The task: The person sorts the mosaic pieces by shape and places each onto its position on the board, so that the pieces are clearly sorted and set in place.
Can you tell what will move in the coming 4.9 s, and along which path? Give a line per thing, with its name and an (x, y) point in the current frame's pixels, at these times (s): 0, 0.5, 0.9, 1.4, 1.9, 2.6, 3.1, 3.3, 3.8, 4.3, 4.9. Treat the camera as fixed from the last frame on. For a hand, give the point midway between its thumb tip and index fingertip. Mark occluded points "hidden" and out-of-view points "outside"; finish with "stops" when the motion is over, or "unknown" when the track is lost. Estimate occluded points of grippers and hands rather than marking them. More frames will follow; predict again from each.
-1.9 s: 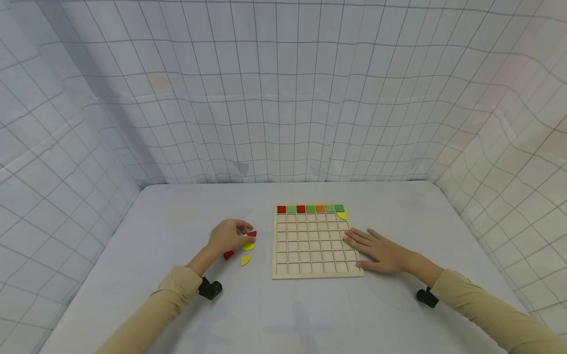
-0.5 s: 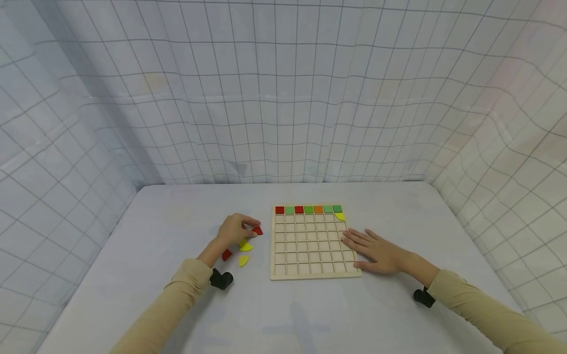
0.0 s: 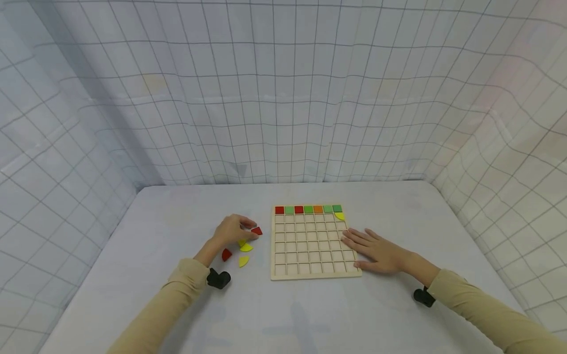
red quarter-circle mosaic piece: (257, 231) (257, 229) (257, 229) (259, 226) (265, 224) (282, 220) (295, 218) (303, 218) (316, 216) (326, 213) (329, 215)
left hand: (248, 231) (249, 231) (249, 230) (251, 227) (259, 224) (275, 221) (289, 218) (296, 217) (310, 216) (320, 213) (323, 214)

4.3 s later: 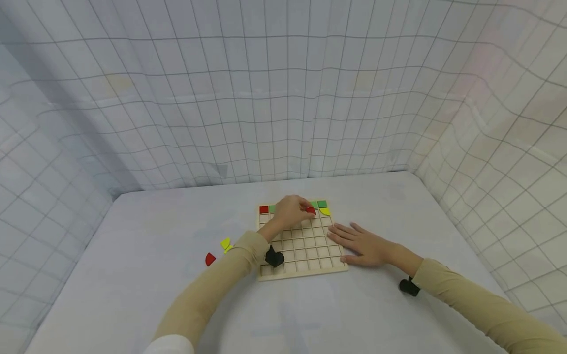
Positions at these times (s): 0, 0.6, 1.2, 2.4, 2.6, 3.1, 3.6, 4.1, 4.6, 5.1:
left hand: (304, 210) (308, 211) (308, 212) (308, 212) (308, 212) (308, 212) (308, 211) (306, 210) (293, 210) (277, 210)

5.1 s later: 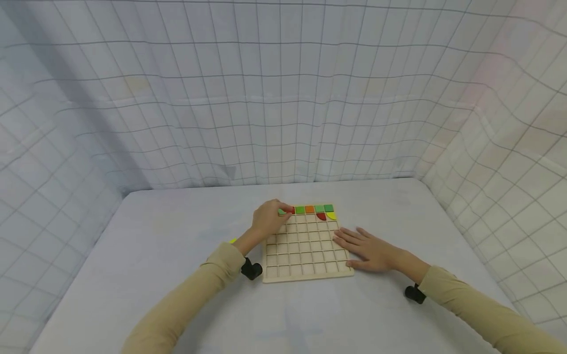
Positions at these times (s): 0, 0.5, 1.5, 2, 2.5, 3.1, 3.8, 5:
left hand: (284, 212) (263, 208) (233, 221) (224, 232) (223, 239) (226, 242) stops

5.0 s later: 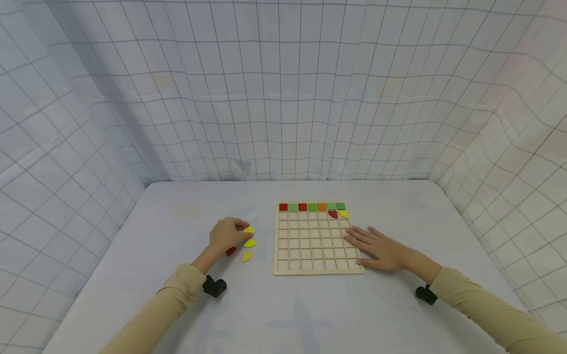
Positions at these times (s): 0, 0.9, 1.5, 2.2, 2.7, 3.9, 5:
yellow quarter-circle mosaic piece: (249, 230) (255, 226) (267, 221) (281, 224) (290, 221) (315, 214) (323, 213)
left hand: (242, 230) (246, 227) (260, 223) (273, 224) (283, 221) (309, 215) (315, 213)

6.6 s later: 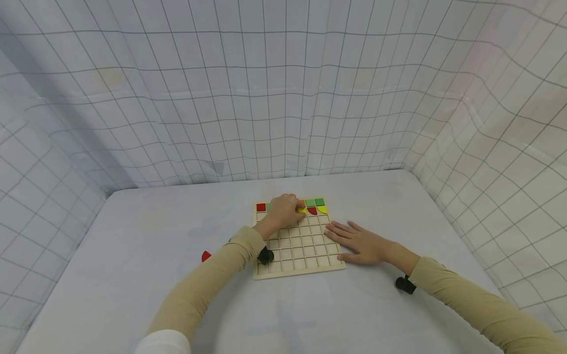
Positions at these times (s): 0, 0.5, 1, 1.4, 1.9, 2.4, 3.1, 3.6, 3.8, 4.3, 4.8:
left hand: (296, 211) (297, 211) (287, 212) (276, 216) (258, 222) (240, 229) (218, 239) (217, 246) (217, 249) (218, 251) (222, 248)

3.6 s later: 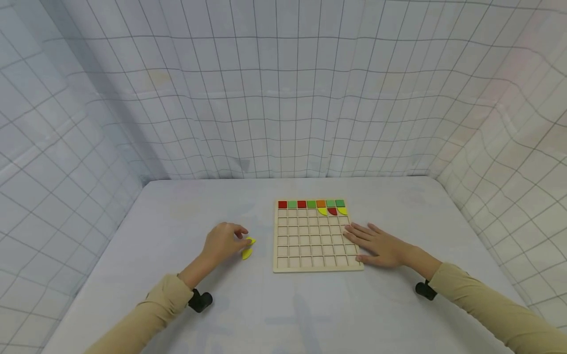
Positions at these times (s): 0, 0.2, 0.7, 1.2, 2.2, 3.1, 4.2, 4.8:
yellow quarter-circle mosaic piece: (251, 241) (250, 240) (250, 241) (253, 240) (254, 238) (268, 229) (290, 215) (298, 211)
left hand: (240, 238) (241, 240) (241, 243) (245, 241) (248, 239) (262, 230) (284, 215) (292, 212)

